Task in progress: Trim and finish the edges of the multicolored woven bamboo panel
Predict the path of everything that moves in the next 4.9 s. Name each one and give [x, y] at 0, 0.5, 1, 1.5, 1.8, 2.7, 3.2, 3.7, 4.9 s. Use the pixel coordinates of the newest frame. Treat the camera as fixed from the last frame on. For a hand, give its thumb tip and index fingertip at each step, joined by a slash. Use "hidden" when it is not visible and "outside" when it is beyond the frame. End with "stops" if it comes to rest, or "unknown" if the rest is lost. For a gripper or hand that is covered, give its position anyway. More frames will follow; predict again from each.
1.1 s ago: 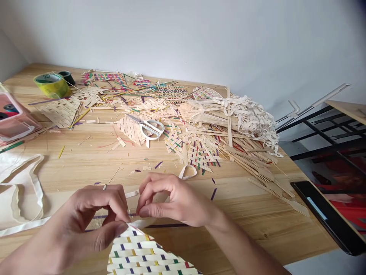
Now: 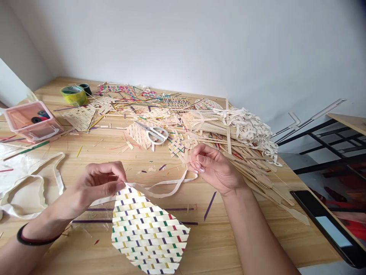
multicolored woven bamboo panel: [148, 229] [144, 230] [142, 233] [143, 239] [139, 240] [136, 238] [135, 238] [135, 239] [135, 243]
white fabric edging ribbon: [163, 195] [162, 193] [159, 192] [157, 195] [141, 193] [153, 196] [162, 191] [163, 191] [151, 196]
sewing needle with thin thread: [194, 155] [214, 136] [238, 135] [156, 185] [148, 207] [159, 185] [211, 202] [260, 230] [156, 207]
right hand: [196, 157]/[197, 156] [212, 138]/[217, 136] [231, 133]/[237, 136] [163, 181]/[155, 185] [147, 219]/[150, 212] [161, 190]/[163, 193] [212, 204]/[207, 207] [262, 231]/[246, 223] [156, 202]/[154, 214]

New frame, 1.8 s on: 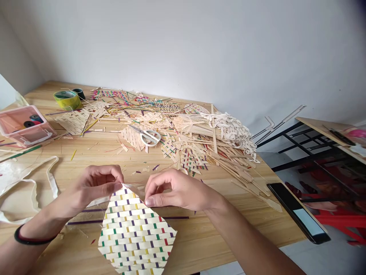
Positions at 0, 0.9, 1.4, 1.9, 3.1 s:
white fabric edging ribbon: [137, 190] [148, 193] [156, 188] [157, 188] [146, 193]
sewing needle with thin thread: [144, 202] [153, 183] [200, 196] [242, 219] [151, 201]
right hand: [143, 211]/[145, 207] [155, 186]/[157, 190] [200, 197]/[197, 201] [243, 219]/[231, 215] [151, 196]/[149, 209]

